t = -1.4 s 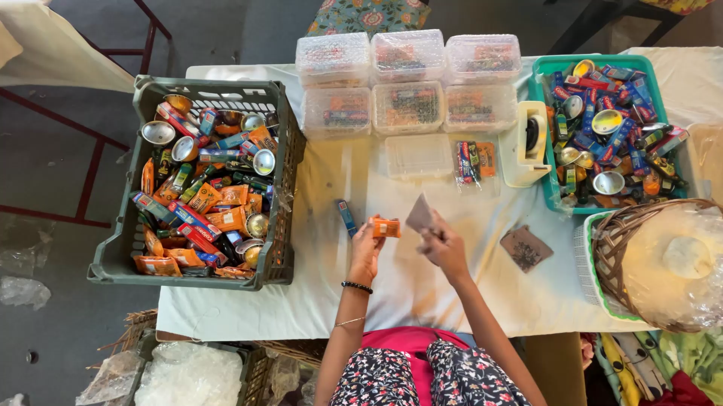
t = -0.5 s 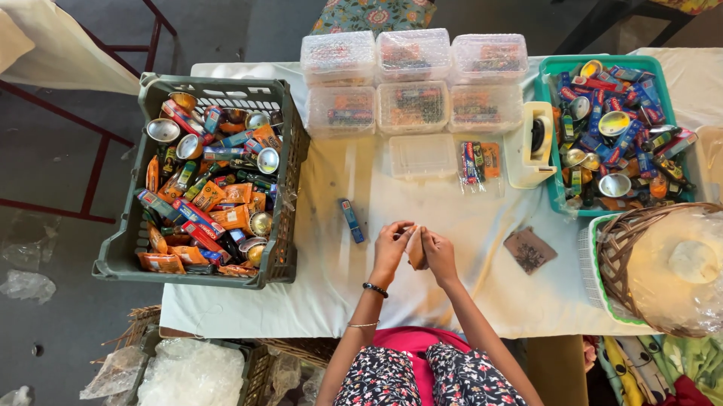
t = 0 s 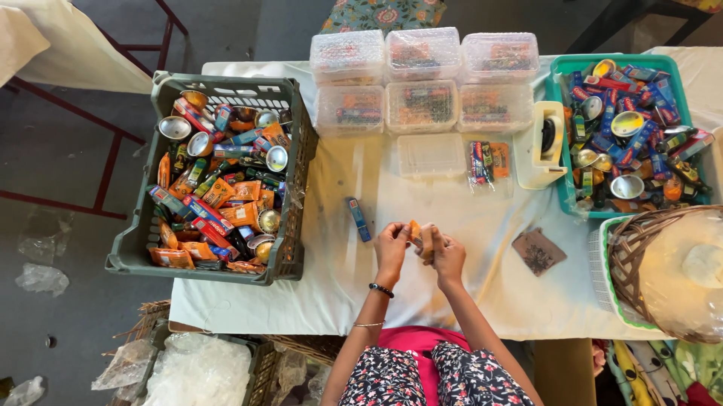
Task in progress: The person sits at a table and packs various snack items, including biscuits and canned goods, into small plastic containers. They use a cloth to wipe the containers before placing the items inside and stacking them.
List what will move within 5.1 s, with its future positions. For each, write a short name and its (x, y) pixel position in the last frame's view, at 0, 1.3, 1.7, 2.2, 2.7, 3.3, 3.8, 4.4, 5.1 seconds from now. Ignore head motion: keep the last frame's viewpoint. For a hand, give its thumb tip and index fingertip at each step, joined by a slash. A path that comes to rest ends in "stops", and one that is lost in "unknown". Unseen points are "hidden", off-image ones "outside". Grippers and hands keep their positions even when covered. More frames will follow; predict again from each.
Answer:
orange snack packet: (415, 230) hidden hidden (398, 234) (407, 236) (404, 238) (402, 240) (404, 232) (400, 231)
brown wiping cloth: (426, 244) (416, 244) (396, 237) (421, 245) (442, 230) (421, 240) (405, 249) (418, 227) (412, 239)
left hand: (407, 226)/(410, 228) (403, 228)/(400, 231) (388, 227)/(387, 226) (384, 220)/(394, 224) (392, 224)/(396, 225) (401, 237)/(404, 241) (397, 229)/(398, 235) (394, 226)/(392, 227) (402, 231)/(402, 227)
right hand: (434, 226)/(425, 238) (412, 243)/(413, 238) (394, 261)/(396, 226) (415, 245)/(414, 248) (439, 233)/(436, 223) (399, 260)/(399, 224) (413, 252)/(407, 230) (410, 235)/(423, 220) (404, 253)/(408, 224)

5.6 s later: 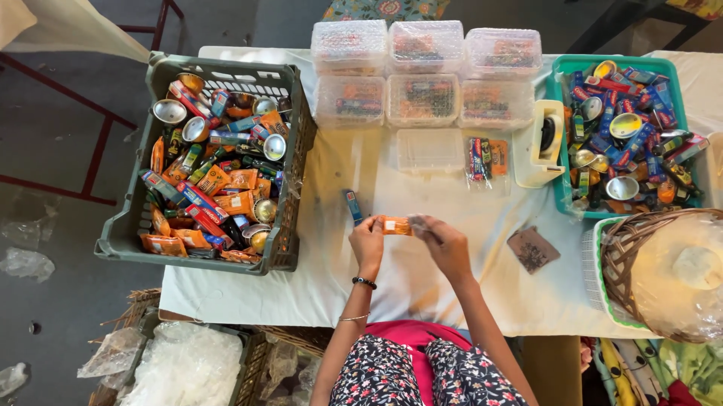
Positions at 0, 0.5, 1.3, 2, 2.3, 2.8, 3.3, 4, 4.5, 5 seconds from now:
orange snack packet: (395, 226) (390, 227) (398, 242) (388, 238) (363, 240) (373, 229) (371, 240) (353, 240) (370, 245) (370, 239)
brown wiping cloth: (421, 226) (418, 236) (413, 250) (404, 247) (395, 262) (389, 249) (384, 237) hidden hidden (397, 269)
left hand: (380, 216)/(379, 217) (373, 219)/(377, 219) (391, 224)/(392, 223) (377, 220)/(383, 223) (357, 217)/(360, 221) (363, 217)/(365, 215) (359, 216)/(369, 197) (335, 219)/(349, 196) (350, 214)/(377, 196) (364, 229)/(360, 202)
right hand: (418, 230)/(419, 216) (427, 231)/(422, 223) (408, 238)/(411, 234) (404, 241)/(405, 237) (393, 260)/(393, 256) (368, 262)/(357, 251) (390, 242)/(382, 230) (370, 276)/(369, 275) (378, 227)/(366, 222) (384, 245)/(385, 259)

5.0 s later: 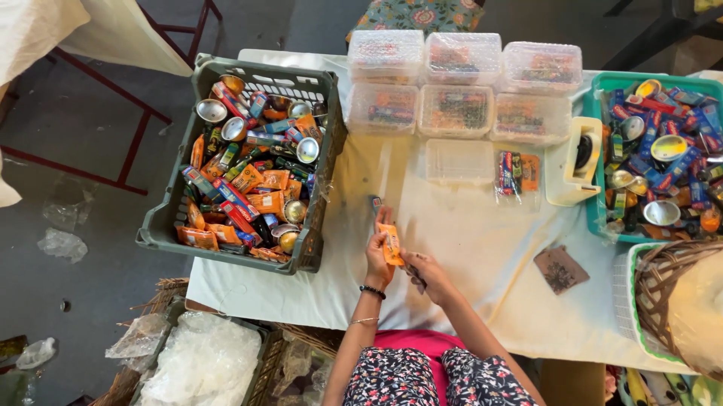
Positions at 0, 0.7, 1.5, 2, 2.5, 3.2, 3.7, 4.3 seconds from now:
orange snack packet: (390, 244) (390, 207) stops
brown wiping cloth: (416, 276) (412, 231) (466, 269) (470, 272) (513, 218) (505, 209) (484, 215) (519, 207)
small dark green bottle: hidden hidden hidden (336, 186) (479, 216) (467, 201) (468, 194) (484, 208)
left hand: (385, 233)/(383, 206) (372, 241)/(378, 230) (288, 168)/(286, 165) (340, 193)/(322, 185) (477, 199)/(487, 199) (462, 185)/(471, 187) (461, 186)/(468, 175) (481, 189)/(491, 191)
right hand: (404, 251)/(403, 265) (406, 229)/(408, 221) (459, 260)/(458, 258) (467, 257)/(461, 260) (524, 216)/(512, 205) (506, 213)/(497, 197) (492, 236)/(479, 220) (523, 205)/(524, 186)

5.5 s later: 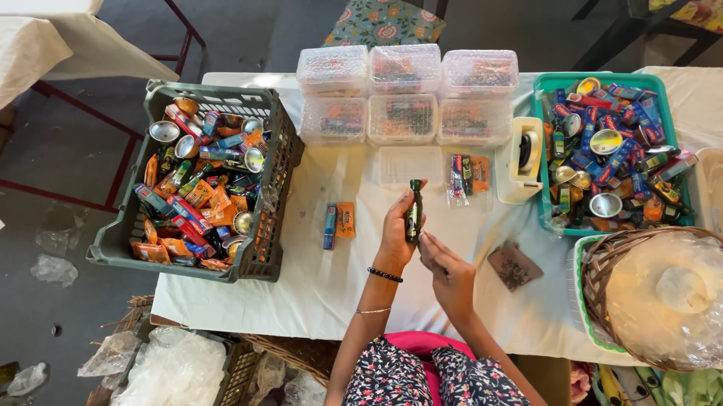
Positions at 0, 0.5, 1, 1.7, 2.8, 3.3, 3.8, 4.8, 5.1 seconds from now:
brown wiping cloth: hidden (432, 256) hidden hidden hidden (440, 269) hidden hidden hidden
small dark green bottle: (413, 213) (415, 223) (415, 227) (414, 229) (422, 237) (416, 227) (430, 229) (402, 232) (420, 235)
left hand: (409, 191)/(424, 182) (410, 203)/(423, 194) (410, 206)/(426, 197) (407, 208)/(422, 197) (398, 209)/(429, 198) (408, 211)/(411, 195) (433, 216)/(445, 204) (395, 215)/(405, 212) (414, 208)/(432, 204)
right hand: (433, 254)/(424, 235) (431, 250)/(428, 232) (434, 230)/(426, 208) (429, 240)/(414, 215) (446, 235)/(419, 217) (447, 275)/(431, 258) (446, 263)/(426, 248) (428, 269)/(405, 255) (436, 233)/(416, 205)

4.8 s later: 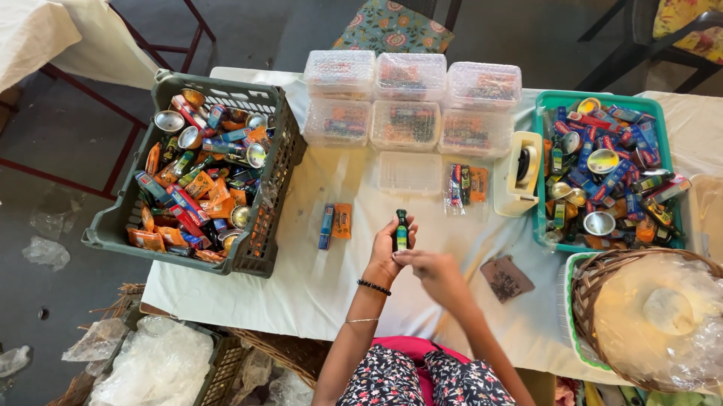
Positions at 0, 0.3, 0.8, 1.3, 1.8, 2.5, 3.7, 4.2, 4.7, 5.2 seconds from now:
brown wiping cloth: hidden hidden (429, 237) hidden hidden hidden (416, 269) (409, 274) (421, 282) (467, 274)
small dark green bottle: (401, 232) (419, 236) (407, 230) (400, 230) (417, 244) (417, 244) (406, 242) (391, 216) (371, 222) (351, 227)
left hand: (395, 216)/(406, 213) (415, 209)/(433, 206) (403, 210)/(421, 204) (393, 210)/(405, 202) (414, 215)/(429, 213) (416, 219)/(428, 220) (403, 224)/(411, 221) (395, 218)/(392, 208) (358, 222)/(354, 203) (335, 299)/(330, 281)
right hand: (424, 270)/(402, 255) (435, 235)/(417, 206) (436, 246)/(420, 229) (422, 276)/(396, 253) (440, 249)/(422, 218) (439, 250)/(420, 220) (416, 267)/(416, 240) (418, 285)/(408, 259) (427, 290)/(417, 267) (464, 284)/(462, 258)

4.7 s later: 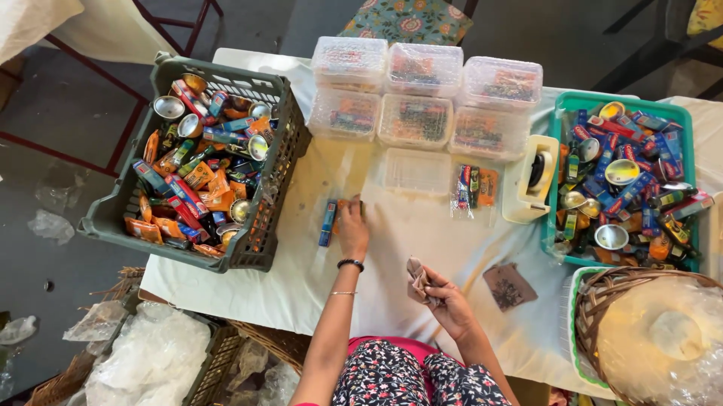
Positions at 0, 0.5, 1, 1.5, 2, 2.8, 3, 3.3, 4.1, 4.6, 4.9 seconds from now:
brown wiping cloth: (420, 281) (467, 275) (482, 277) stops
small dark green bottle: (372, 217) (352, 221) stops
small blue box: (328, 223) (328, 223) (328, 223) (328, 223) (328, 223) (328, 223) (328, 223) (328, 223) (328, 223) (313, 221) (433, 275)
clear plastic bag: hidden hidden hidden hidden hidden (463, 219) (422, 239) (430, 238) (418, 237) stops
round whitish weight: (678, 335) (678, 335) (717, 329) outside outside (703, 331) (692, 338) (683, 344) (678, 355) stops
left hand: (360, 216)/(357, 196) (332, 292)/(329, 274) (423, 280)/(434, 270) (637, 315)/(641, 315) (650, 316)/(663, 314) (428, 256)/(446, 241) (410, 272)/(418, 251) (427, 284)/(422, 252) (350, 234)/(336, 216) (316, 238)/(307, 232) (406, 272)/(418, 261)
right hand: (426, 291)/(418, 266) (464, 286)/(464, 259) (649, 332)/(676, 321) (672, 331)/outside (711, 351)/outside (681, 328)/outside (684, 334)/(718, 344) (687, 353)/(709, 352) (704, 385)/(698, 363) (599, 331)/(589, 318) (449, 292)/(463, 266)

